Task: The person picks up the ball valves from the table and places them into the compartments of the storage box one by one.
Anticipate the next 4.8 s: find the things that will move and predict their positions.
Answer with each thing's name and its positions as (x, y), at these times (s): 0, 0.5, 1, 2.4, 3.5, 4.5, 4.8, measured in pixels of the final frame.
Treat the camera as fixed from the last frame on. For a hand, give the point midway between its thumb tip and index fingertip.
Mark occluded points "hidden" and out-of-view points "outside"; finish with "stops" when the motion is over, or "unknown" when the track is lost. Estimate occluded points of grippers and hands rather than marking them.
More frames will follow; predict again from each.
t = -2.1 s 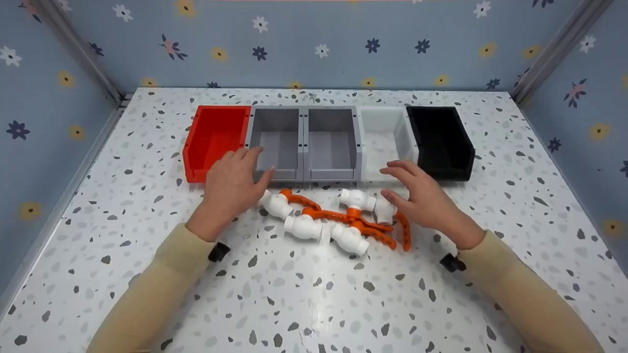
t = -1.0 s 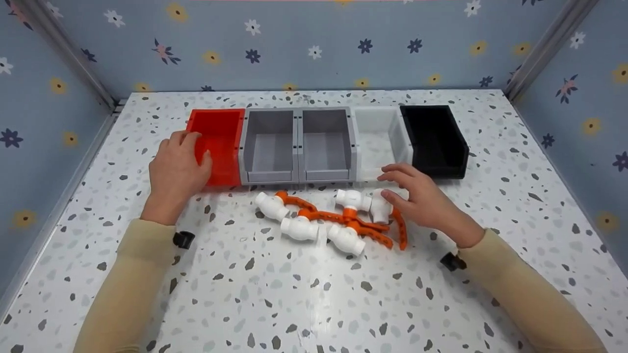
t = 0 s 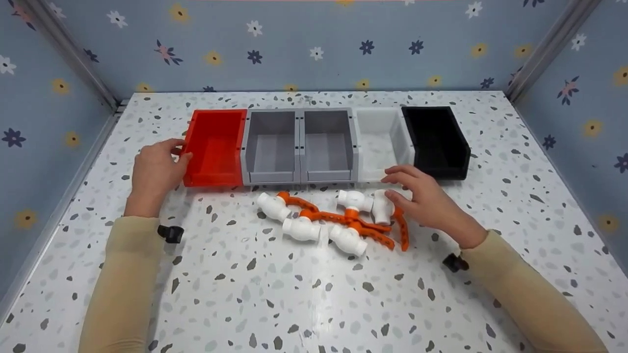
white ball valve with orange handle: (385, 209) (385, 209) (385, 209) (383, 211) (385, 208) (404, 195) (409, 191)
right hand: (376, 185) (375, 187) (371, 205) (371, 208) (373, 206) (392, 193) (398, 189)

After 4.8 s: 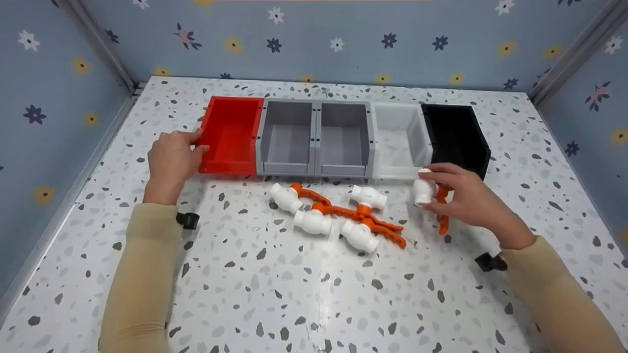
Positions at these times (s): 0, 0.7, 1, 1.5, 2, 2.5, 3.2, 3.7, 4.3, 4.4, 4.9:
white ball valve with orange handle: (426, 190) (437, 182) (445, 175) (455, 165) (460, 148) (458, 140) (459, 129) (454, 130) (448, 133) stops
right hand: (413, 187) (426, 180) (434, 173) (444, 164) (449, 147) (447, 139) (448, 129) (444, 129) (436, 131) (436, 131) (432, 132)

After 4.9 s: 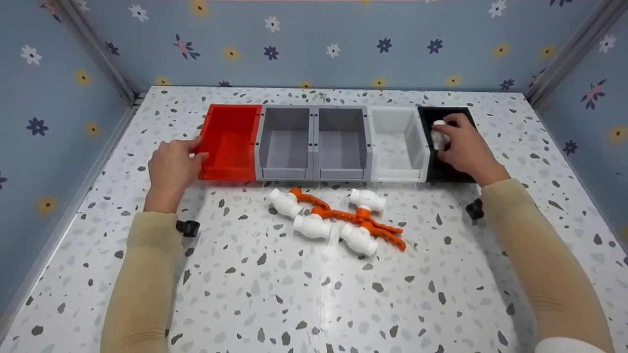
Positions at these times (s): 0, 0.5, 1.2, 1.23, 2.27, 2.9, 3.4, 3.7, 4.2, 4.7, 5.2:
right hand: (429, 135) (427, 135) (431, 132) (431, 132) (433, 129) (427, 123) (408, 133) (397, 144) (378, 166) (362, 191) (356, 197)

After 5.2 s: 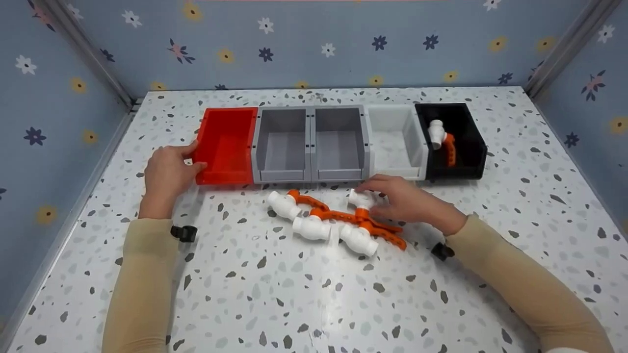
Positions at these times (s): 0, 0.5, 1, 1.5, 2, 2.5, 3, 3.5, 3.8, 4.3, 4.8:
white ball valve with orange handle: (365, 202) (365, 202) (365, 202) (365, 201) (368, 195) (376, 186) (387, 170) (397, 150) (398, 138) (398, 128) (391, 126)
right hand: (355, 197) (356, 197) (354, 196) (356, 196) (359, 190) (370, 182) (380, 166) (391, 146) (392, 136) (391, 125) (383, 123)

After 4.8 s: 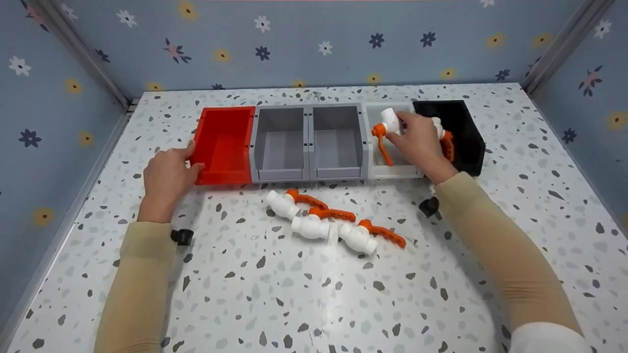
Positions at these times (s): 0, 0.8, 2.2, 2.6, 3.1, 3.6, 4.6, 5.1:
white ball valve with orange handle: (390, 124) (384, 125) (380, 134) stops
right hand: (381, 120) (376, 123) (380, 138) (381, 136) (378, 124) (382, 131) (381, 154) (375, 173)

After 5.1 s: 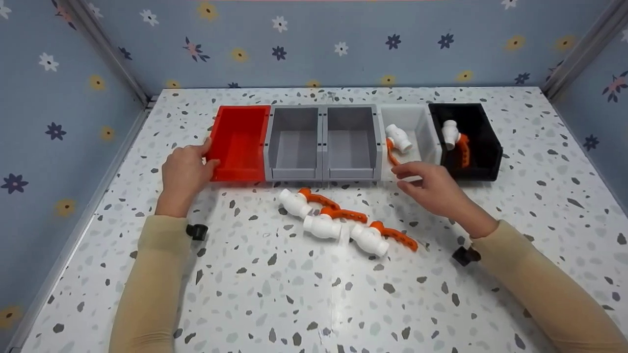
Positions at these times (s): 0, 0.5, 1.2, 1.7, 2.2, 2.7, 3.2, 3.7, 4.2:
white ball valve with orange handle: (371, 239) (371, 239) (371, 239) (371, 239) (370, 238) (372, 234) (372, 217) (367, 197) (362, 174)
right hand: (388, 174) (378, 192) (370, 226) (364, 238) (363, 239) (363, 234) (364, 215) (359, 196) (354, 174)

